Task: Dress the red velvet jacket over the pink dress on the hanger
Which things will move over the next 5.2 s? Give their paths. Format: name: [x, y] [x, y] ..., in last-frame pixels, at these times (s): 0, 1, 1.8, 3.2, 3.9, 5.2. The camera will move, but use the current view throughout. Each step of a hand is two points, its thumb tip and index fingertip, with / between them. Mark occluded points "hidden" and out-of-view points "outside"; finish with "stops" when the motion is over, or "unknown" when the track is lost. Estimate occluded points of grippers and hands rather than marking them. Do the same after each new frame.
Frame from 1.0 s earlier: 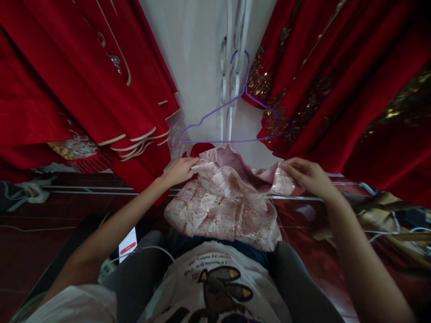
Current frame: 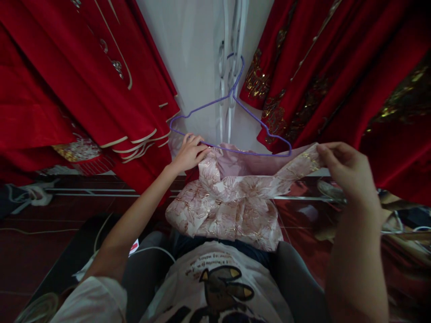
pink brocade dress: [230, 199] [227, 189] [228, 190] [231, 189] [235, 190] [225, 207]
red velvet jacket: [190, 168] [190, 168] [190, 168] [171, 155] [204, 145] [221, 137]
purple hanger: [234, 96] [241, 95] [242, 94] [242, 95] [236, 96] [237, 94]
left hand: [209, 152]/[208, 153] [173, 141]/[177, 145] [171, 119]/[183, 125] [183, 112]/[182, 114] [222, 103]/[217, 107] [223, 117]/[218, 119]
right hand: [316, 149]/[315, 149] [287, 119]/[289, 126] [282, 122]/[283, 130] [282, 119]/[283, 129] [263, 115]/[266, 129] [315, 121]/[315, 119]

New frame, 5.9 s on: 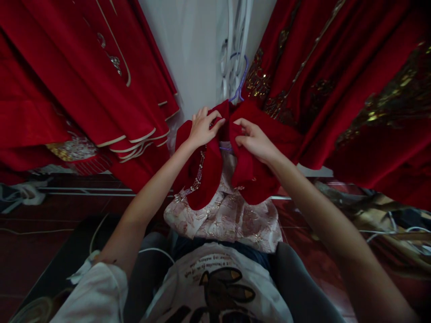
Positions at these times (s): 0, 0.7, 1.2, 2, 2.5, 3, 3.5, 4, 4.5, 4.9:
red velvet jacket: [229, 144] [234, 149] stops
left hand: [225, 120]/[220, 120] [223, 143]/[228, 144] [226, 155]/[226, 152] [231, 153]/[231, 152] [235, 153]/[236, 154] [225, 155]/[231, 156] [209, 165]/[203, 159] [209, 166]/[207, 161] stops
right hand: [240, 142]/[236, 132] [233, 158]/[235, 145] [234, 152]/[235, 146] [235, 151]/[234, 141] [237, 152]/[235, 141] [249, 176]/[246, 154] [248, 190]/[246, 173] [213, 166]/[211, 160] [213, 162]/[210, 158] [217, 163]/[212, 159]

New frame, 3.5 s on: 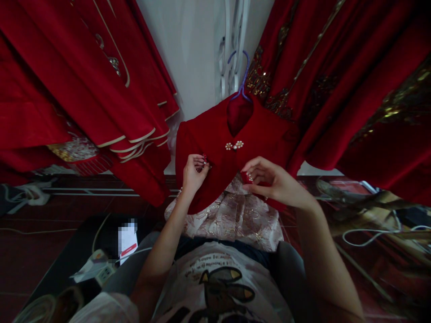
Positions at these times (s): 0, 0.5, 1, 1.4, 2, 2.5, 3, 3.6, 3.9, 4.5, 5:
left hand: [208, 164]/[202, 159] [208, 166]/[206, 160] [208, 164]/[207, 159] [206, 164]/[207, 160] [199, 188]/[201, 181] [209, 193]/[210, 187] [214, 192]/[213, 189] [214, 191]/[213, 187] [213, 190]/[212, 186] [213, 190]/[213, 188] [217, 189]/[215, 190]
right hand: [246, 189]/[245, 172] [212, 165]/[210, 159] [212, 161]/[209, 158] [216, 162]/[212, 158] [232, 181]/[229, 177] [228, 187]/[229, 180] [219, 190]/[217, 185] [218, 186]/[216, 183] [220, 185]/[217, 183] [226, 187]/[225, 183] [221, 189]/[222, 186]

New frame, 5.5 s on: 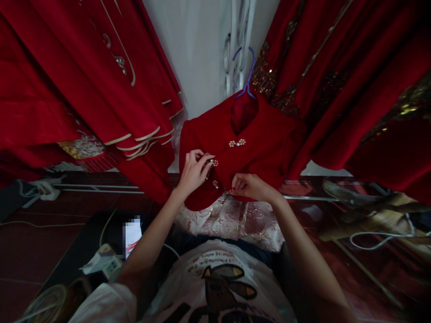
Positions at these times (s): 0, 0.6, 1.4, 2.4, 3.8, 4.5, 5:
pink brocade dress: [230, 217] [230, 217] [230, 217] [234, 191] [232, 196] [235, 198] [237, 199]
red velvet jacket: [237, 153] [238, 153] [241, 153] [244, 124] [193, 171] stops
left hand: [211, 165]/[213, 157] [223, 155]/[225, 150] [241, 145]/[243, 146] unknown
right hand: [231, 194]/[233, 189] [234, 196]/[237, 192] [242, 177]/[240, 175] [285, 117]/[296, 115] [302, 160]/[297, 161] [320, 154]/[315, 154] [334, 148]/[329, 145]

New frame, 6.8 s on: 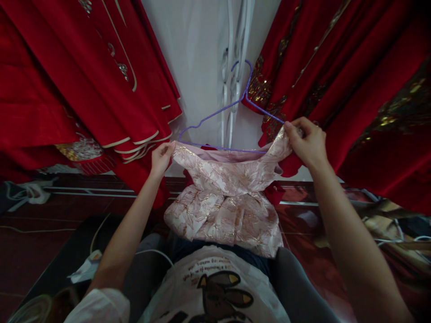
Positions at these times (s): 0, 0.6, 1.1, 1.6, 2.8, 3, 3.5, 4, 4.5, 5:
pink brocade dress: [228, 194] [229, 194] [228, 193] [228, 193] [233, 195] [237, 196] [233, 197] stops
red velvet jacket: [190, 177] [190, 177] [190, 177] [190, 174] [206, 147] [205, 155] [202, 154] [210, 148] [220, 146] [224, 145]
left hand: [176, 144]/[176, 145] [174, 140]/[175, 141] [193, 123]/[192, 125] [193, 159]/[193, 158] [219, 92]/[216, 97] [222, 109]/[219, 113] [210, 115]/[207, 122] [211, 115]/[209, 123] [214, 121]/[207, 129] [216, 124]/[210, 132]
right hand: [286, 125]/[286, 130] [288, 125]/[289, 130] [286, 127]/[287, 132] [284, 127]/[286, 134] [283, 125]/[286, 138] [267, 121]/[272, 134] [239, 113]/[239, 117] [238, 121]/[237, 121] [284, 118]/[284, 115] [319, 107]/[319, 106]

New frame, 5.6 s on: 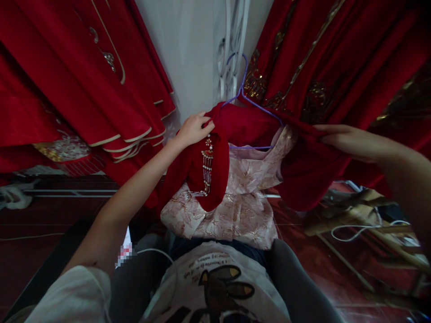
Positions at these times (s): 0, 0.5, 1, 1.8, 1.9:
left hand: [211, 124]/[206, 131] [210, 123]/[205, 130] [228, 142]/[227, 142] [228, 153]/[226, 150] [229, 152]/[226, 149]
right hand: [320, 134]/[313, 133] [230, 146]/[231, 142] [243, 151]/[243, 147] [236, 154]/[242, 144] [236, 150]/[243, 142]

